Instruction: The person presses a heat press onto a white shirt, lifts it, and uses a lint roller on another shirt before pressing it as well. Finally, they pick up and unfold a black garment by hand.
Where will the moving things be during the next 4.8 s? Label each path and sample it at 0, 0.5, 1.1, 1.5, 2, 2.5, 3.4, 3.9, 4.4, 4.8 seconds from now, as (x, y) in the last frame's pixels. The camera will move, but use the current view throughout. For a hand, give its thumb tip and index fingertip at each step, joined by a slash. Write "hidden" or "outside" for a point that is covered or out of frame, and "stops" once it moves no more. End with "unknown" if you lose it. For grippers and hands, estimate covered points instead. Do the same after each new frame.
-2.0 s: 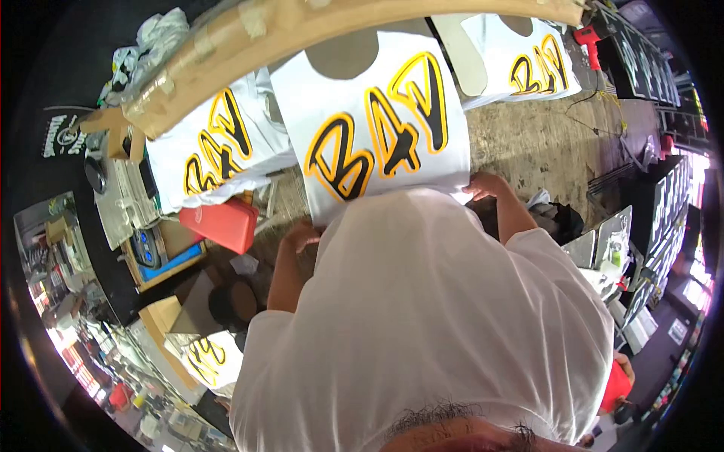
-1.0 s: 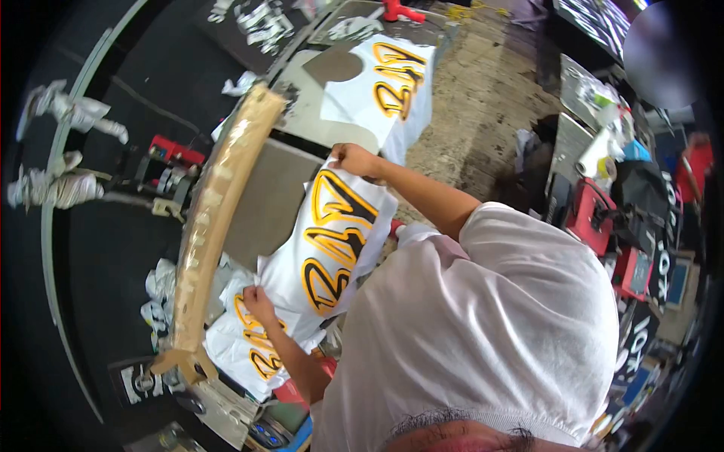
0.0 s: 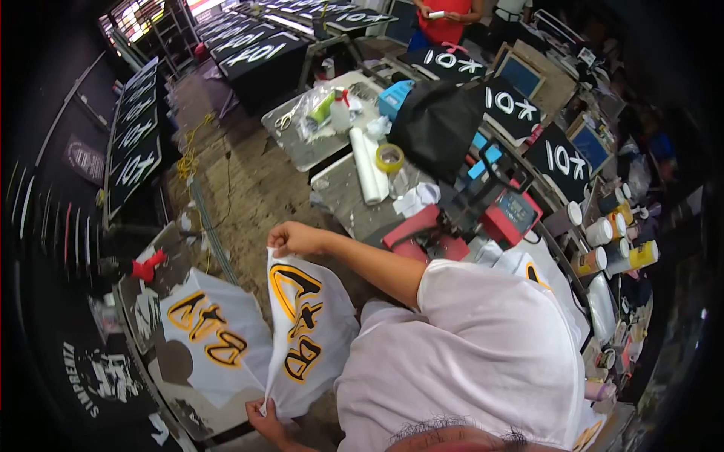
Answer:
white shirt with yellow and black BAD print: (303, 325) (277, 284) (241, 226) (231, 210) (221, 221) (206, 296) (210, 342) (206, 342) (208, 326) (208, 326)
left hand: (269, 398)/(264, 406) (261, 360)/(254, 353) (207, 291)/(203, 291) (218, 282)/(212, 277) (214, 301)/(213, 299) (221, 362)/(216, 360) (211, 400)/(215, 402) (211, 401)/(214, 404) (194, 377)/(196, 381) (193, 374)/(193, 377)
right hand: (276, 257)/(274, 250) (274, 231)/(270, 224) (254, 170)/(252, 167) (235, 152)/(231, 149) (216, 167)/(213, 166) (190, 227)/(188, 226) (168, 313)/(164, 305) (159, 302)/(160, 298) (189, 281)/(191, 279) (311, 262)/(316, 261)

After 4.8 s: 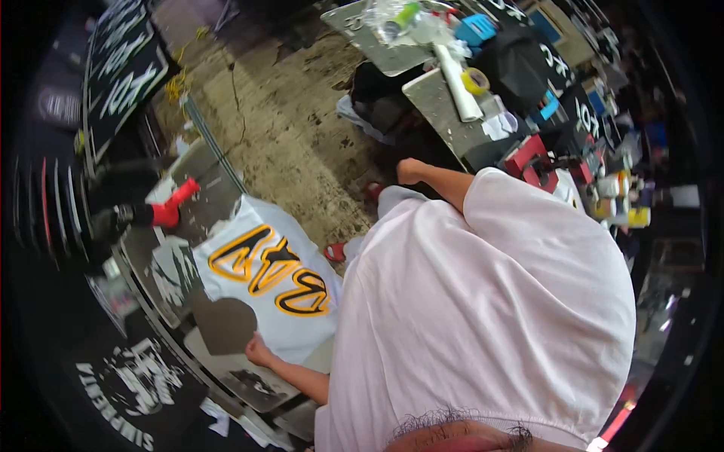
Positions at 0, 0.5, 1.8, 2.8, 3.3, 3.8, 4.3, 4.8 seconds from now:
black garment: hidden hidden (563, 346) (563, 346) (565, 344) (623, 353) (591, 278) (404, 144)
left hand: (253, 334)/(253, 338) (240, 296)/(235, 295) (358, 187)/(355, 187) (382, 233)/(381, 232) (531, 279)/(525, 272) (567, 285)/(565, 281) (574, 285)/(587, 259) (365, 140)/(366, 129)
right hand: (401, 176)/(405, 175) (410, 179)/(408, 178) (528, 154)/(526, 149) (566, 351)/(563, 352) (567, 352)/(568, 350) (637, 354)/(638, 354) (617, 273)/(613, 268) (427, 109)/(429, 115)

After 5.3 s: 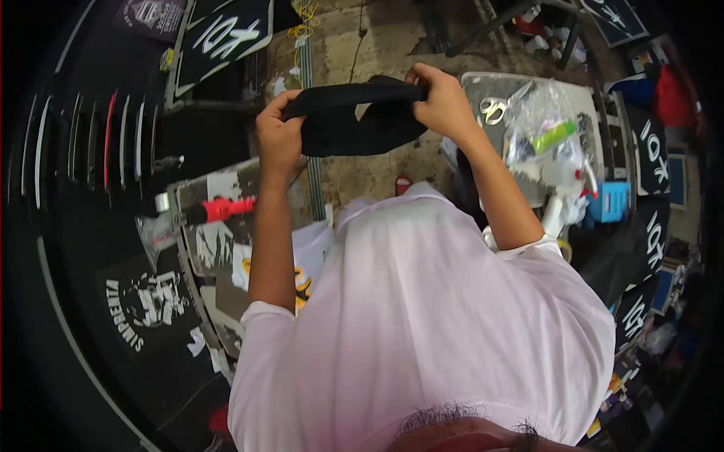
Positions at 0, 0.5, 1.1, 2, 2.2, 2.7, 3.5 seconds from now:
black garment: (356, 116) outside outside (625, 30) (625, 33) (649, 53) hidden
left hand: (307, 104)/(312, 94) outside outside (613, 19)/(607, 21) (612, 21)/(604, 22) (644, 44)/(640, 46) unknown
right hand: (420, 104)/(415, 87) outside outside/(576, 1) (644, 36)/(642, 37) (644, 39)/(642, 40) (661, 62)/(659, 62) unknown

